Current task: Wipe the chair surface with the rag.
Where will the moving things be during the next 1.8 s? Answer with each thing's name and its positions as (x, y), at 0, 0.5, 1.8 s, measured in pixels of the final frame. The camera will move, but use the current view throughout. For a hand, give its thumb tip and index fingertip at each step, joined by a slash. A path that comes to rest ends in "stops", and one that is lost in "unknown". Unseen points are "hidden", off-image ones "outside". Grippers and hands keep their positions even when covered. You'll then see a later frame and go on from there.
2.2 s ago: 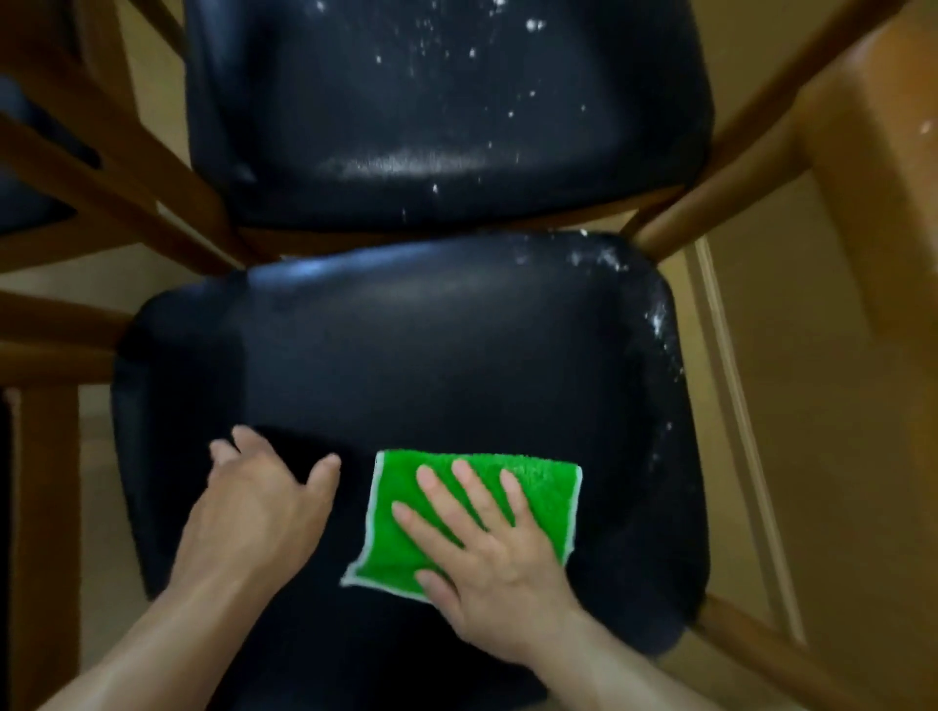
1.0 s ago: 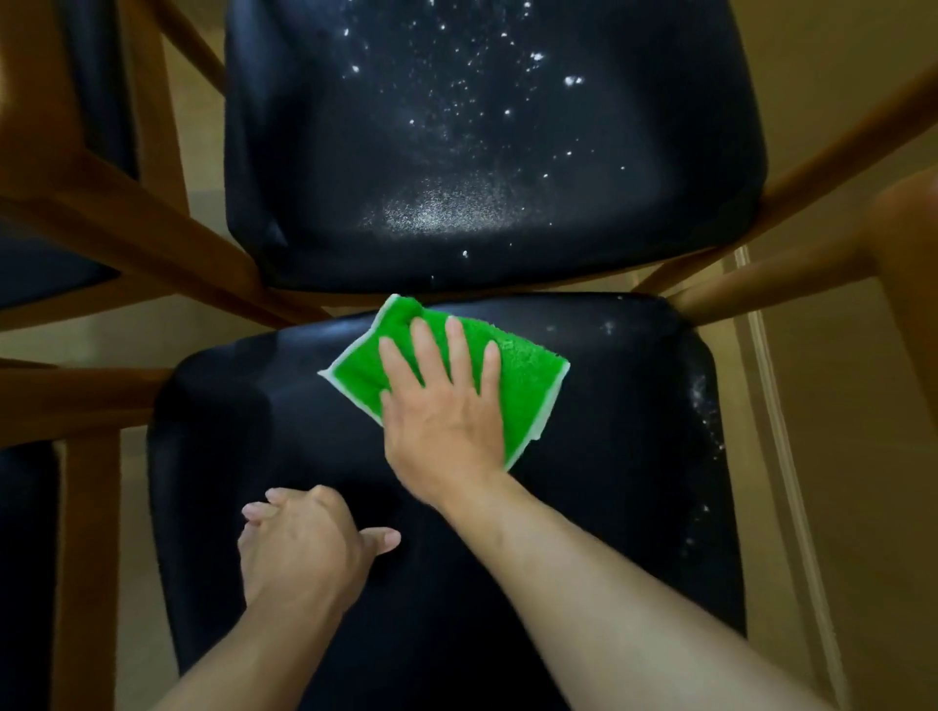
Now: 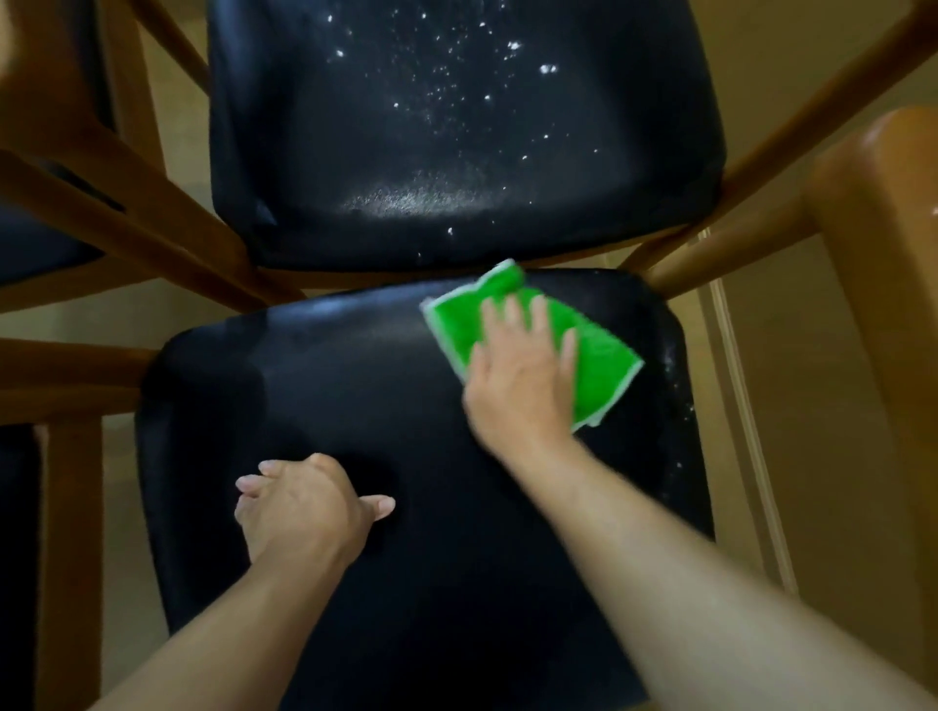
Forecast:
green rag with white trim: (533, 342) (591, 417) (645, 530)
right hand: (480, 346)/(492, 295) (544, 426)/(557, 373) (598, 510)/(656, 484)

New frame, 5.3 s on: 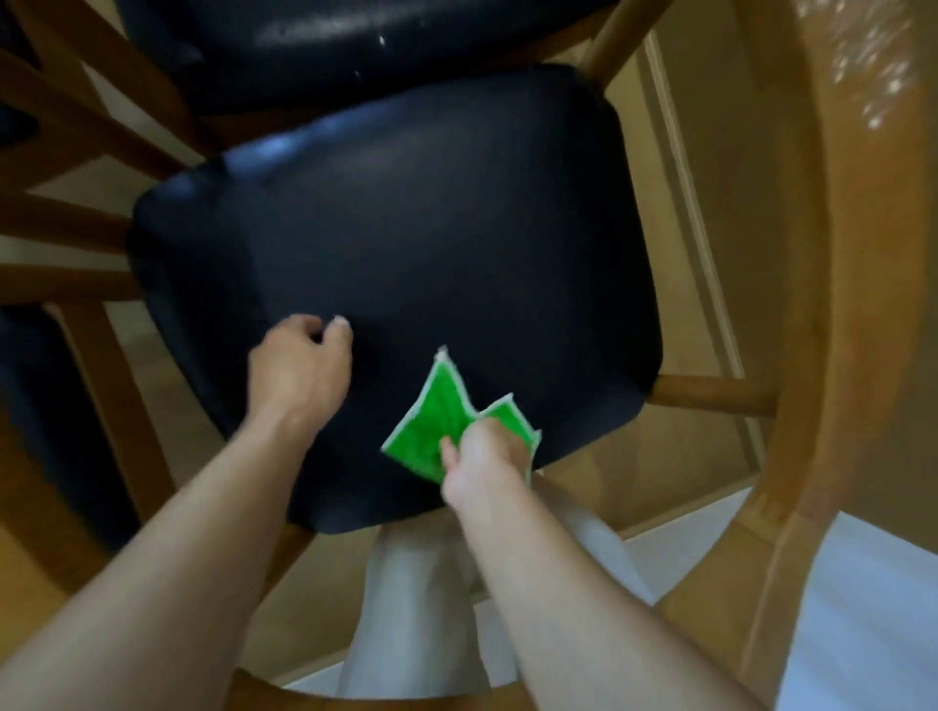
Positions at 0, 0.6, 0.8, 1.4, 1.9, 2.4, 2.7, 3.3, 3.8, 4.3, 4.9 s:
green rag with white trim: (454, 425) (614, 353) (812, 384) (879, 322) (854, 344) (830, 157) outside (842, 125) outside (796, 77) outside
left hand: (337, 315)/(324, 324) (505, 270)/(566, 317) (684, 352)/(692, 353) (788, 336)/(715, 364) (856, 320)/(826, 327) (767, 152)/(745, 139) outside (770, 194)/(706, 168) (670, 343)/(659, 317) (729, 343)/(747, 324) (674, 342)/(690, 324)
right hand: (473, 429)/(464, 423) (748, 318)/(649, 328) outside/(846, 323) outside (874, 297)/(893, 238) (839, 75)/outside outside (800, 141)/(815, 27) outside (744, 165)/(740, 172) (662, 6)/(685, 21)

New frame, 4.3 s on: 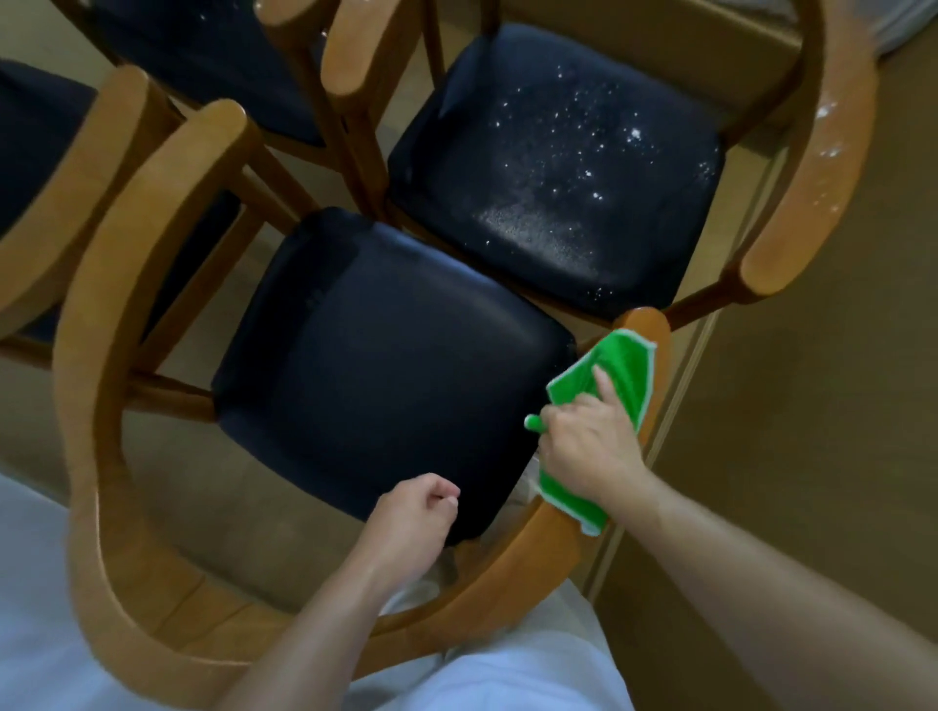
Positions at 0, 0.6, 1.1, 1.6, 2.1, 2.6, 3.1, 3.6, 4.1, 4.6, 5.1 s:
green rag with white trim: (598, 418) (605, 363) (605, 356) (557, 396) (546, 347) (540, 371) (491, 298) (517, 314) (424, 271) hidden hidden
left hand: (449, 493)/(464, 492) (435, 473)/(450, 473) (483, 371)/(495, 368) (440, 375)/(447, 368) (408, 358)/(420, 353) (404, 349)/(417, 345) (403, 347)/(417, 343) (391, 341)/(385, 358) (389, 352)/(384, 363) unknown
right hand: (544, 432)/(552, 438) (567, 337)/(581, 352) (566, 298)/(581, 316) (548, 367)/(576, 372) (531, 329)/(550, 319) (535, 346)/(561, 342) (466, 278)/(473, 276) (499, 293)/(516, 292) (414, 276)/(422, 247) unknown

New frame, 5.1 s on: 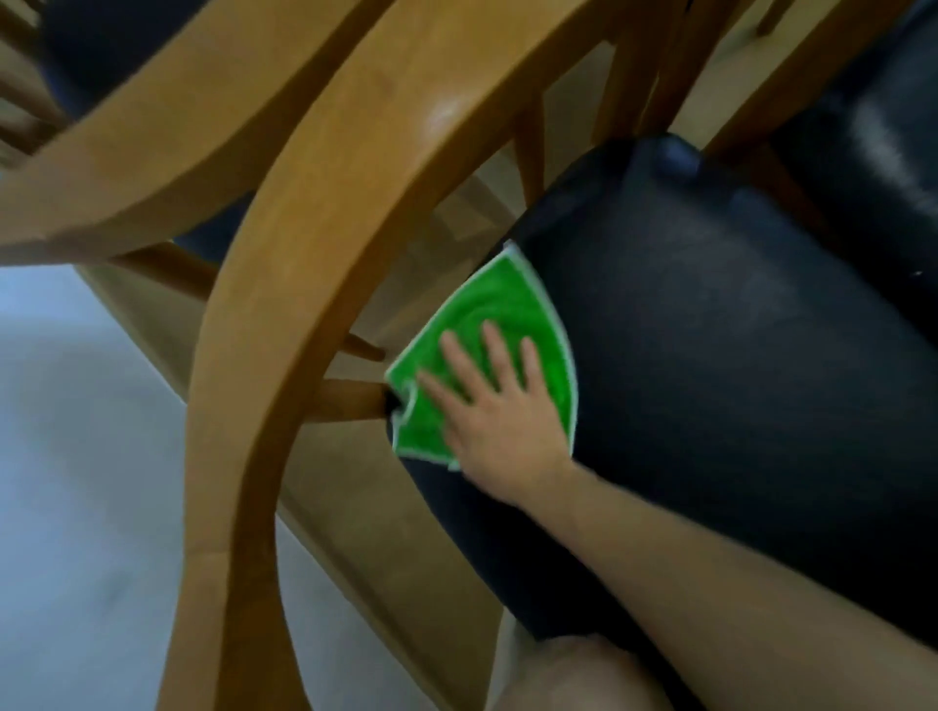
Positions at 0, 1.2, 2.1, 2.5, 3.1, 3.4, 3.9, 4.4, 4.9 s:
green rag with white trim: hidden hidden hidden (903, 348) hidden hidden outside outside outside

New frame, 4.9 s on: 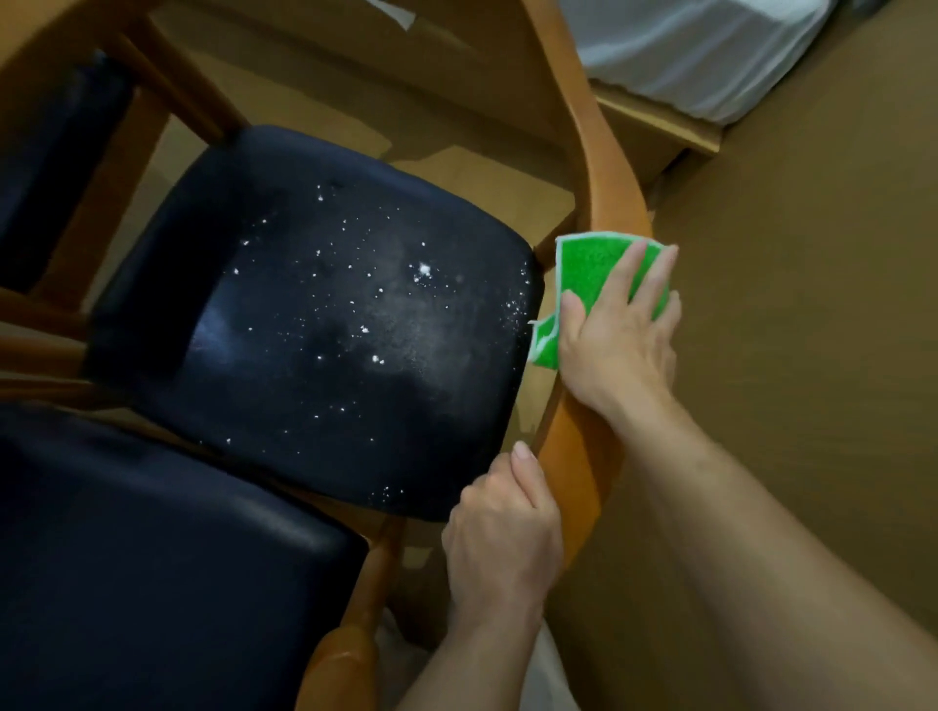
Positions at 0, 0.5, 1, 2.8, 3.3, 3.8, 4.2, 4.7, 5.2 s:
green rag with white trim: (601, 290) (562, 126) (588, 347) hidden outside outside outside outside outside
left hand: (529, 445)/(547, 492) (525, 442)/(539, 493) (510, 446)/(525, 486) unknown
right hand: (569, 290)/(644, 240) (548, 154)/(597, 61) (566, 361)/(630, 308) unknown

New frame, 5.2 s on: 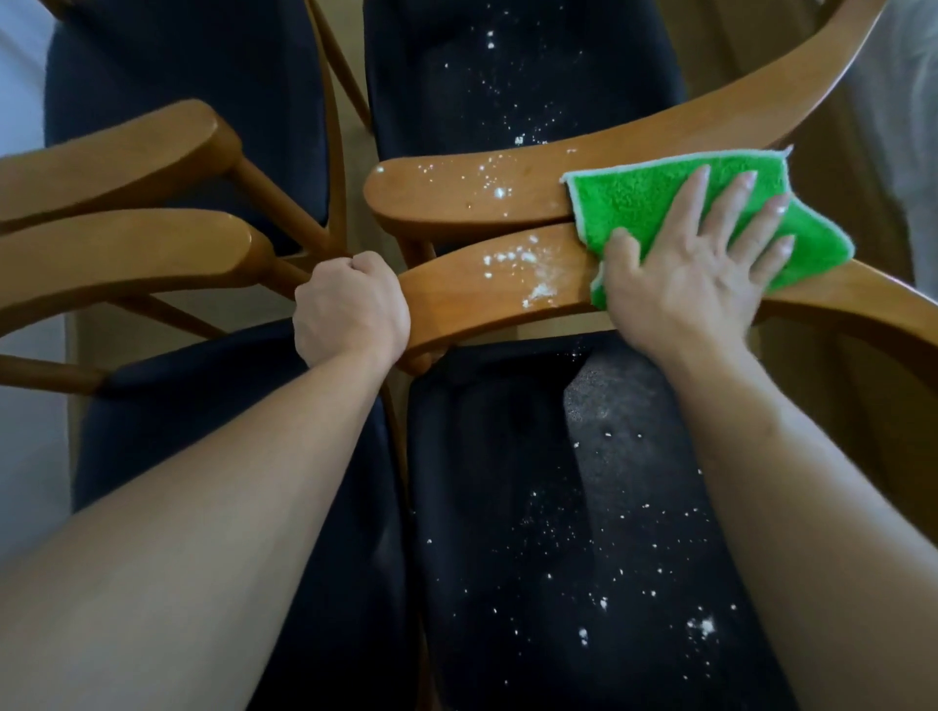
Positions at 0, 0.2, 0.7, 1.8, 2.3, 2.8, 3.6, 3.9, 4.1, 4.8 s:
green rag with white trim: (696, 223) (553, 247) (645, 248) (570, 268) (406, 308) (608, 260) (835, 291) (459, 286) (470, 288) (458, 296)
left hand: (340, 253)/(372, 286) (339, 252)/(369, 283) (340, 251)/(371, 286) (329, 246)/(373, 276) (326, 309)/(373, 308) (332, 265)/(369, 284) (343, 379)/(383, 381) (335, 359)/(369, 355) (337, 294)/(338, 264) (338, 321)/(384, 307)
right hand: (624, 234)/(711, 169) (479, 279)/(546, 208) (572, 276)/(620, 203) (515, 331)/(516, 253) (373, 373)/(354, 299) (530, 266)/(578, 212) (812, 261)/(854, 242) (384, 325)/(401, 265) (429, 340)/(426, 272) (386, 336)/(402, 277)

